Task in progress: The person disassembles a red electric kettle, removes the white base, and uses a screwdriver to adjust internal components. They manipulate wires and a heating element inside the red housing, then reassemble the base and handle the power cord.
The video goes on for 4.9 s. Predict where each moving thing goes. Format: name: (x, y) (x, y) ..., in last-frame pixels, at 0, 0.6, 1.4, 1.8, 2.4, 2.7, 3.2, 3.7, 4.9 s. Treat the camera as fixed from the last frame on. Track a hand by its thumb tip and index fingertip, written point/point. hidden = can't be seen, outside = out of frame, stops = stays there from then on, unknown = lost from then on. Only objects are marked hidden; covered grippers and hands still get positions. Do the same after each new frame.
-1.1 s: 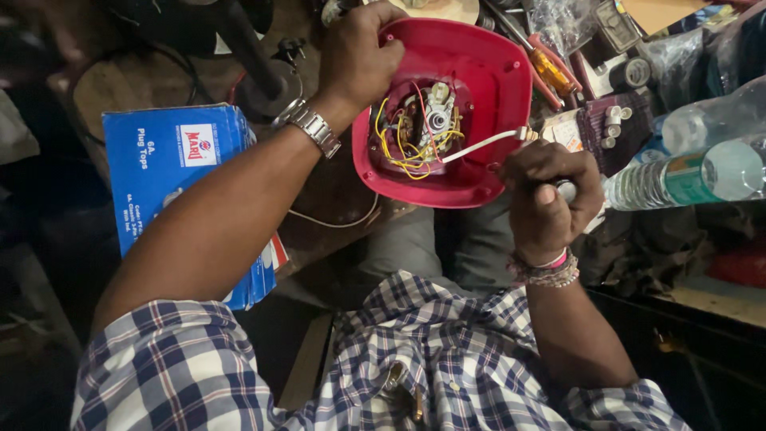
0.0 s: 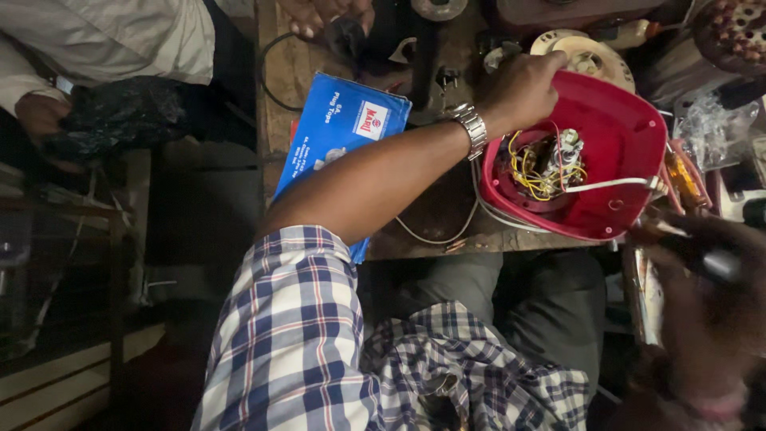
red plastic appliance housing with wiring: (572, 158) (572, 165) (572, 164) (542, 169) (557, 173) stops
small round black coupler: (345, 36) (345, 36) (534, 51) (612, 58) (572, 69) (569, 62) (568, 63) (568, 66) (586, 56)
black-handled screwdriver: (697, 253) (701, 204) hidden hidden hidden hidden hidden hidden hidden
left hand: (550, 83)/(562, 68) (545, 98)/(554, 77) (538, 97)/(544, 79) (539, 102)/(543, 83) (565, 78)/(580, 47) (559, 75)/(575, 48) (558, 73)/(563, 49) (564, 82)/(576, 48) (548, 83)/(559, 30)
right hand: (636, 217)/(674, 203) (750, 218)/(716, 186) (348, 82)/(338, 33) (632, 63)/(632, 20) (577, 72)/(571, 53) (572, 76)/(571, 57) (572, 78)/(572, 63) (577, 77)/(575, 61) (593, 68)/(595, 51)

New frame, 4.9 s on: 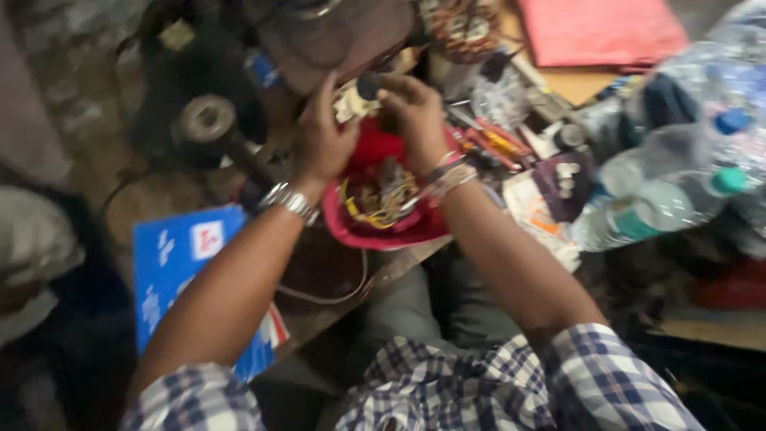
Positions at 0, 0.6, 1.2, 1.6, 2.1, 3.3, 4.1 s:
red plastic appliance housing with wiring: (385, 189) (397, 181) stops
small round black coupler: (370, 86) (95, 288) (112, 280) (98, 284) hidden hidden hidden
left hand: (356, 117)/(338, 77) (366, 132)/(358, 110) (361, 135)/(355, 114) (361, 135)/(355, 114) (362, 123)/(356, 117) (347, 119)/(341, 115) (349, 120)/(346, 116)
right hand: (379, 93)/(374, 79) (143, 279)/(129, 249) (155, 276)/(141, 260) (151, 278)/(135, 262) (435, 294)/(419, 279) (549, 290)/(559, 265) (549, 293)/(553, 268)

